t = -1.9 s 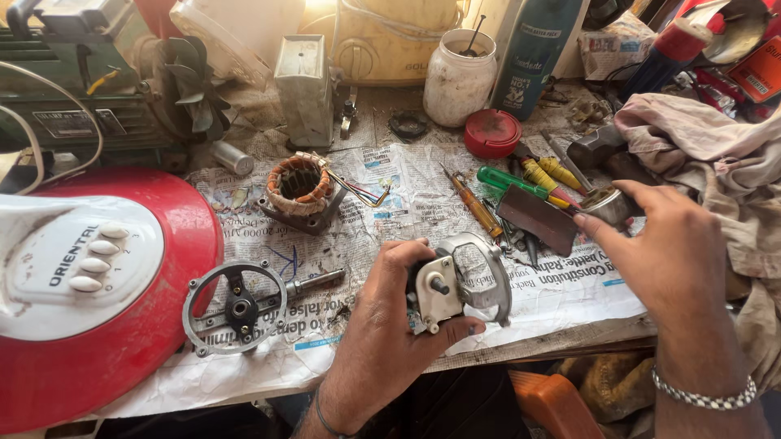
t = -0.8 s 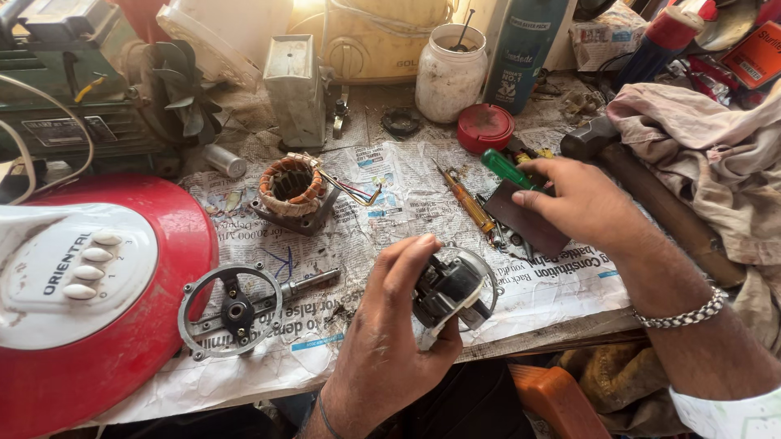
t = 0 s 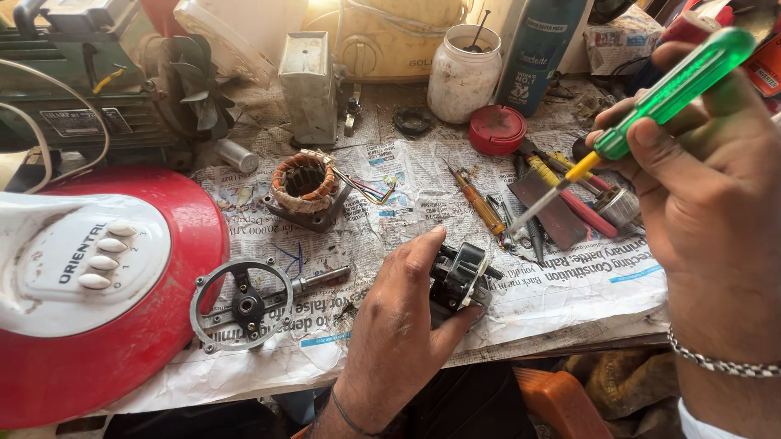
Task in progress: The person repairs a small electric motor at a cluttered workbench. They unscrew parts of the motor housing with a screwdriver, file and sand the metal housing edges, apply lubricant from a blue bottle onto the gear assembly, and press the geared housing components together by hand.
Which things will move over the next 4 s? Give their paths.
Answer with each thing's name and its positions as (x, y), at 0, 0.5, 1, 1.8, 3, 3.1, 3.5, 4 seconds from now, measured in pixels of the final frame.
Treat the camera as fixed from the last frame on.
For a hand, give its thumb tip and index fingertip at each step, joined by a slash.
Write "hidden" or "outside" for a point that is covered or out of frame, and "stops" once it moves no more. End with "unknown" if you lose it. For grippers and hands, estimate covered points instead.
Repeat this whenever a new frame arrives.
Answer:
green-handled screwdriver: (635, 128) (555, 200) (535, 229) (540, 226) (541, 223) (542, 228) (531, 222) (517, 262)
black gearbox with white cover: (456, 276) (452, 262) (451, 262) (450, 261) (453, 260) (453, 260) (458, 257) (464, 252)
silver motor end housing: (473, 301) (456, 296) (470, 296) (464, 298) (464, 298) (465, 300) hidden hidden
left hand: (474, 308)/(439, 227) (485, 311)/(433, 229) (474, 315)/(471, 278) (472, 315)/(468, 279) (473, 315)/(464, 274) (474, 317)/(465, 271) (481, 291)/(489, 238) (509, 285)/(490, 273)
right hand: (640, 118)/(663, 60) (547, 219)/(684, 74) (526, 252)/(614, 130) (520, 253)/(623, 167) (525, 240)/(607, 124) (514, 244)/(603, 136) (537, 257)/(611, 145) (534, 261)/(563, 174)

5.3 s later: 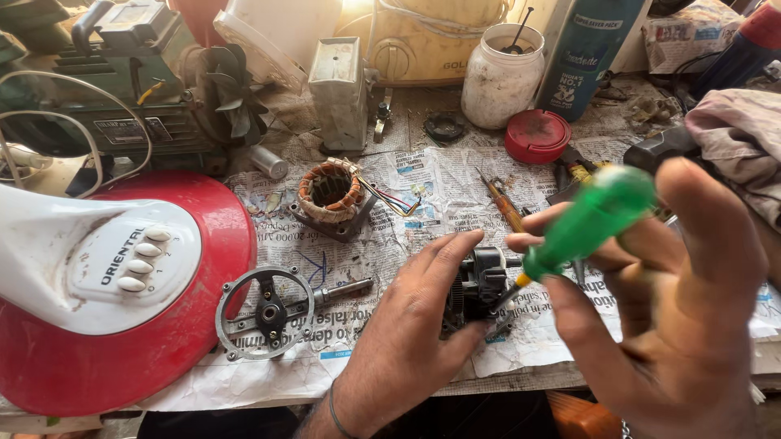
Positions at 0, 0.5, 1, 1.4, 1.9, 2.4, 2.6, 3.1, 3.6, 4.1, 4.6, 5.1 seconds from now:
green-handled screwdriver: (559, 244) (557, 239) (621, 233) (638, 230) (679, 228) (685, 230) (691, 229) (702, 227) (604, 242) (564, 241) (548, 250) (572, 255)
black gearbox with white cover: (478, 282) (478, 280) (477, 283) (480, 281) (478, 290) (476, 296) (476, 305) (469, 282) (482, 277) (484, 269) (481, 270) (488, 271)
silver motor end housing: (494, 326) (496, 326) (498, 324) (500, 324) (502, 314) (503, 304) (498, 310) (446, 303) (485, 317) (496, 308) (495, 308) (501, 310)
left hand: (483, 334)/(475, 230) (492, 329)/(465, 232) (500, 326)/(468, 231) (494, 328)/(476, 233) (495, 325)/(475, 235) (506, 333)/(461, 238) (503, 364)/(461, 242) (475, 312)/(441, 258) (480, 320)/(458, 275) (481, 325)/(507, 275) (486, 324)/(501, 279) (499, 314)/(505, 282)
right hand: (547, 290)/(655, 161) (531, 285)/(687, 148) (586, 261)/(629, 195) (606, 259)/(643, 199) (650, 244)/(689, 201) (661, 245)/(697, 207) (672, 246)/(703, 200) (685, 237)/(715, 191) (569, 273)/(727, 158) (539, 281)/(653, 171) (526, 294)/(608, 192) (550, 292)/(627, 197)

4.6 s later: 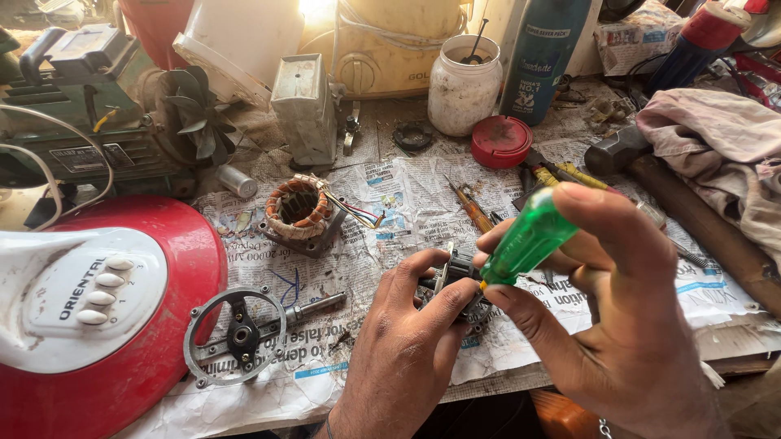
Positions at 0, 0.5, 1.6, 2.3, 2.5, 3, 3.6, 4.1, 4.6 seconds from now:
green-handled screwdriver: (512, 254) (536, 257) (506, 262) (512, 286) (532, 269) (549, 264) (541, 258) (538, 248) (651, 230)
black gearbox with white cover: (456, 276) (463, 276) (456, 276) (457, 272) (466, 273) (489, 287) (462, 284) (460, 286) (461, 279)
silver motor end housing: (472, 312) (478, 314) (443, 319) hidden hidden hidden (473, 318) (464, 317) (457, 315)
left hand: (465, 329)/(476, 283) (476, 318)/(480, 286) (480, 307)/(475, 290) (481, 305)/(489, 284) (483, 309)/(496, 282) (474, 312)/(494, 266) (476, 327)/(439, 239) (471, 324)/(433, 257) (458, 319)/(440, 264)
right hand: (496, 297)/(561, 195) (519, 294)/(582, 198) (490, 302)/(574, 213) (481, 310)/(538, 228) (513, 314)/(573, 232) (532, 296)/(594, 212) (498, 282)/(586, 183) (505, 288)/(582, 182) (629, 235)/(752, 170)

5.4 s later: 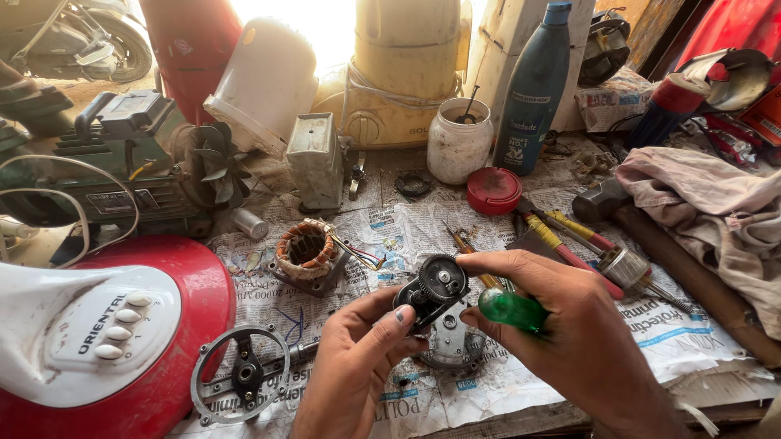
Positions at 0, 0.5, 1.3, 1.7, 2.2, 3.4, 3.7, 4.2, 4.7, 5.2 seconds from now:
green-handled screwdriver: (515, 311) (513, 305) (501, 291) (498, 285) (489, 282) (485, 309) (479, 307) (470, 325) (467, 321) (497, 319)
black gearbox with white cover: (432, 293) (435, 298) (430, 293) (429, 293) (421, 283) (406, 308) (405, 304) (401, 310) (408, 310) (425, 307)
left hand: (403, 310)/(415, 292) (401, 303)/(405, 285) (401, 298)/(408, 293) (404, 302)/(409, 294) (379, 294)/(394, 283) (391, 302)/(424, 292) (385, 301)/(418, 291) (380, 307)/(409, 294) (386, 301)/(417, 292) (383, 312)/(393, 304)
right hand: (470, 320)/(469, 262) (464, 312)/(463, 268) (457, 308)/(458, 283) (456, 307)/(455, 271) (452, 296)/(446, 257) (449, 324)/(439, 296) (442, 330)/(437, 293) (426, 336)/(433, 300) (437, 341)/(422, 268) (441, 345)/(450, 283)

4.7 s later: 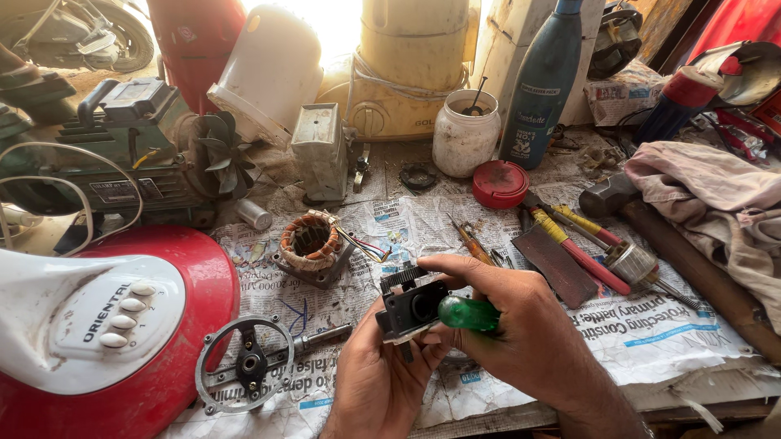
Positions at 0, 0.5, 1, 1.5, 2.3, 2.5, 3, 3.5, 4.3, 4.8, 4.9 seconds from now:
green-handled screwdriver: (471, 315) (502, 314) (496, 306) (487, 311) (509, 300) (521, 276) (509, 315) (562, 253) (536, 257) (497, 264) (493, 269)
black gearbox with white cover: (411, 304) (430, 300) (430, 293) (423, 296) (413, 291) (412, 286) (431, 294) (400, 293) (350, 292) stops
silver motor end housing: (455, 356) (455, 356) (455, 356) (455, 356) (455, 356) (455, 356) (455, 356) (455, 356) (455, 356) (456, 320) (455, 321)
left hand: (390, 294)/(421, 285) (386, 305)/(396, 297) (380, 330)/(383, 293) (421, 333)/(410, 281) (416, 329)/(404, 280) (412, 312)/(391, 268) (419, 319)/(405, 275) (404, 315)/(378, 281) (463, 375)/(433, 273) (454, 364)/(445, 283) (456, 368)/(456, 285)
right hand: (441, 335)/(427, 261) (445, 338)/(455, 276) (445, 323)/(456, 268) (450, 319)/(447, 271) (456, 298)/(465, 285) (476, 272)/(488, 252) (456, 330)/(451, 275) (531, 253)/(534, 222) (512, 278)/(523, 235) (491, 284)/(492, 259) (491, 293)/(493, 262)

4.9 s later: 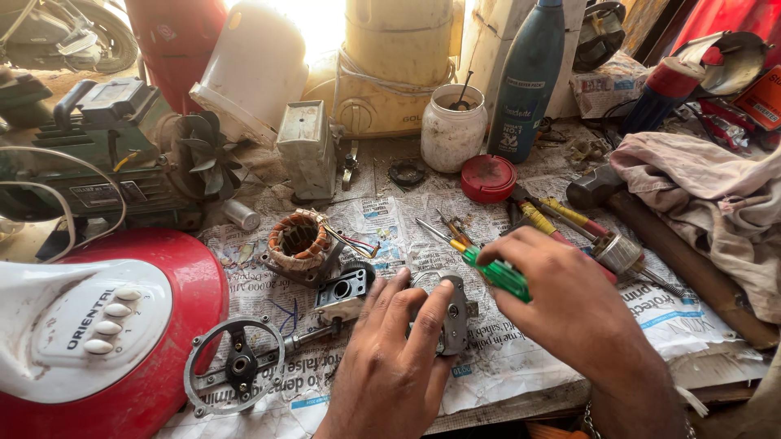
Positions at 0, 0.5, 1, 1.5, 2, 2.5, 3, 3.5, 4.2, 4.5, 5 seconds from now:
green-handled screwdriver: (483, 263) (471, 288) stops
silver motor end housing: (444, 316) (426, 304) (428, 322) (435, 322) (419, 325) (417, 327) (414, 330) (407, 329) (444, 342) (439, 341) (425, 337)
dark brown sandpaper piece: (517, 228) (517, 228) (517, 228) (530, 247) (509, 258) (496, 297) (518, 256) (490, 281) (502, 283) (571, 276) (526, 268)
left hand: (449, 363)/(447, 281) (449, 348)/(400, 277) (476, 356)/(396, 264) (476, 373)/(401, 266) (467, 356)/(390, 270) (465, 356)/(403, 264) (463, 356)/(400, 262) (463, 368)/(408, 266) (475, 401)/(441, 290) (468, 393)/(438, 287) (470, 381)/(405, 278)
right hand: (482, 287)/(484, 257) (467, 309)/(459, 248) (462, 350)/(454, 246) (532, 277)/(556, 227) (493, 302)/(493, 222) (478, 296)/(468, 262) (512, 253)/(505, 226) (489, 303)/(499, 218) (480, 311)/(537, 214) (520, 295)/(649, 209) (508, 298)/(589, 193)

